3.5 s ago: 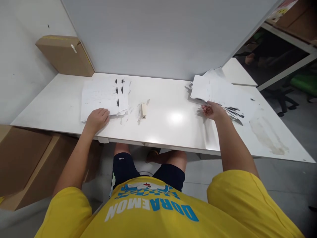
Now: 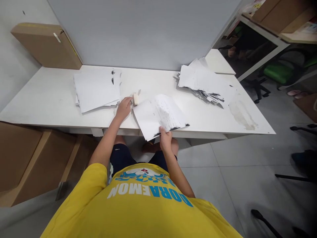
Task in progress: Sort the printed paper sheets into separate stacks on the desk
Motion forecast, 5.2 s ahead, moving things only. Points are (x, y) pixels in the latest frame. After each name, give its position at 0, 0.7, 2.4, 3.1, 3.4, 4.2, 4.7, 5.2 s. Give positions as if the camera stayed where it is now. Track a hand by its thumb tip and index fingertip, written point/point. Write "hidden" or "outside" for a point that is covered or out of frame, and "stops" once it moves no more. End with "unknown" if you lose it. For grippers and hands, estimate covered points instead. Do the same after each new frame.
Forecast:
paper sheets with gray streaks and black edge smudges: (158, 116) (160, 117) (194, 76) (190, 81) stops
thick bunch of blank white sheets: (96, 90) (96, 90) (96, 90) (91, 87) (94, 101) (82, 77) (77, 80) (86, 82)
left hand: (129, 102)/(134, 99) (133, 106)/(138, 100) (111, 103)/(113, 97) (100, 102)/(105, 98) (108, 118)/(113, 112) (75, 94)/(70, 86) (69, 98)/(59, 91) (75, 96)/(62, 84)
right hand: (161, 127)/(159, 127) (160, 126)/(161, 132) (195, 84)/(192, 84) (132, 96)/(133, 102) (112, 98)/(114, 102) (119, 96)/(118, 94) (116, 100)/(117, 96) (116, 98)/(118, 98)

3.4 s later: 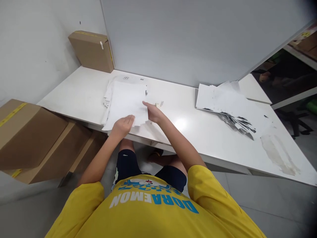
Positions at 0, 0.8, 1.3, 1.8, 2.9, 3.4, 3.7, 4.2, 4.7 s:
thick bunch of blank white sheets: (126, 104) (125, 81) (121, 84) (128, 87) (128, 105) (136, 138) (144, 148) (162, 147) (201, 89)
left hand: (131, 122)/(136, 116) (110, 95)/(106, 86) (104, 97)/(96, 89) (110, 97)/(101, 84) (103, 105)/(107, 104) (96, 108)/(120, 96) (108, 113)/(124, 107) (141, 143)/(141, 134) (162, 114)/(158, 102)
right hand: (139, 103)/(139, 107) (146, 103)/(146, 101) (143, 107)/(144, 102) (144, 105)/(144, 104) (149, 116)/(148, 111) (155, 143)/(151, 137) (163, 148)/(159, 142) (177, 150)/(176, 142) (201, 121)/(199, 116)

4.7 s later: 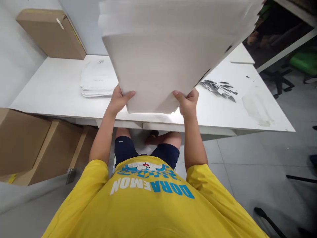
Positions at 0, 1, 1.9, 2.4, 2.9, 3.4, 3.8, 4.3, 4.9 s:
thick bunch of blank white sheets: (166, 56) (178, 100) (170, 110) (170, 111) (173, 104) (171, 106) stops
left hand: (134, 92)/(131, 82) (144, 106)/(145, 101) (138, 103)/(139, 94) (139, 101)/(141, 90) (140, 101)/(142, 90) (140, 102)/(142, 90) (141, 102)/(141, 97) (142, 102)/(141, 96) (138, 98)/(139, 90)
right hand: (174, 92)/(174, 88) (171, 125)/(172, 118) (160, 122)/(161, 119) (159, 121)/(160, 118) (160, 119)/(161, 117) (159, 118)/(159, 116) (159, 119)/(159, 117) (159, 118)/(159, 117) (158, 116)/(158, 114)

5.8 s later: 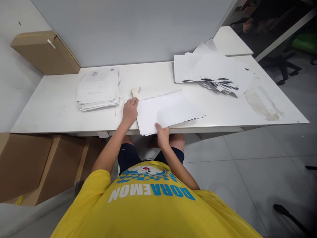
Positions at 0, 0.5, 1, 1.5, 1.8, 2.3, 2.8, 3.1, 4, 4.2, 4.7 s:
thick bunch of blank white sheets: (166, 112) (167, 112) (232, 69) (221, 65) (217, 63) (212, 68) (216, 68) (220, 72) (217, 70) stops
messy pile of black-edged papers: (217, 83) (217, 83) (217, 83) (217, 83) (217, 83) (217, 83) (219, 82) (220, 85) (210, 83) stops
left hand: (133, 108)/(138, 100) (134, 107)/(139, 98) (134, 107)/(138, 98) (133, 106)/(137, 98) (135, 103)/(138, 96) (135, 104)/(138, 97) (134, 104)/(138, 97) (133, 107)/(138, 99) (111, 105)/(107, 96) (103, 102)/(101, 99) (100, 109)/(102, 103)
right hand: (156, 123)/(156, 120) (158, 125)/(158, 121) (205, 92)/(212, 87) unknown

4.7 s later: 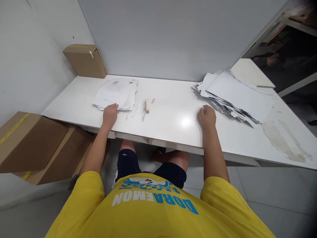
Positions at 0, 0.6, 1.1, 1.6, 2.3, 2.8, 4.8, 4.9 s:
paper sheets printed with a cartoon and QR code: (116, 93) (115, 91) (118, 93) (117, 93) (121, 110) (127, 114) (176, 131) (173, 136)
left hand: (116, 110)/(119, 105) (115, 103)/(117, 102) (124, 107)/(125, 105) (120, 111)/(126, 105) (125, 125)/(129, 119) (117, 127)/(108, 118) (152, 123)/(156, 122) (153, 124)/(156, 123)
right hand: (201, 109)/(201, 105) (202, 109)/(200, 107) (202, 109)/(200, 107) (202, 109)/(198, 109) (146, 112)/(141, 115) (140, 124)/(140, 119) (172, 152)/(174, 148) unknown

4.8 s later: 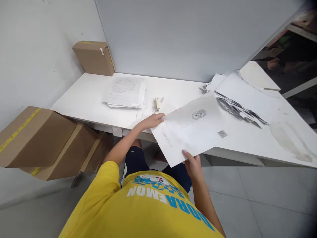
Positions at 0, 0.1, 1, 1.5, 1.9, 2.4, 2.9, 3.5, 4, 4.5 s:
paper sheets printed with a cartoon and QR code: (188, 128) (184, 133) (187, 123) (190, 124) (192, 123) (191, 122) (189, 125) (193, 127) (189, 123) (187, 122)
left hand: (165, 120)/(168, 120) (165, 121)/(168, 120) (155, 111)/(156, 108) (156, 111)/(158, 104) (157, 111)/(164, 104) (156, 110)/(163, 104) (155, 112)/(163, 104) (157, 112)/(163, 104) (157, 110)/(161, 101) (156, 107)/(159, 99)

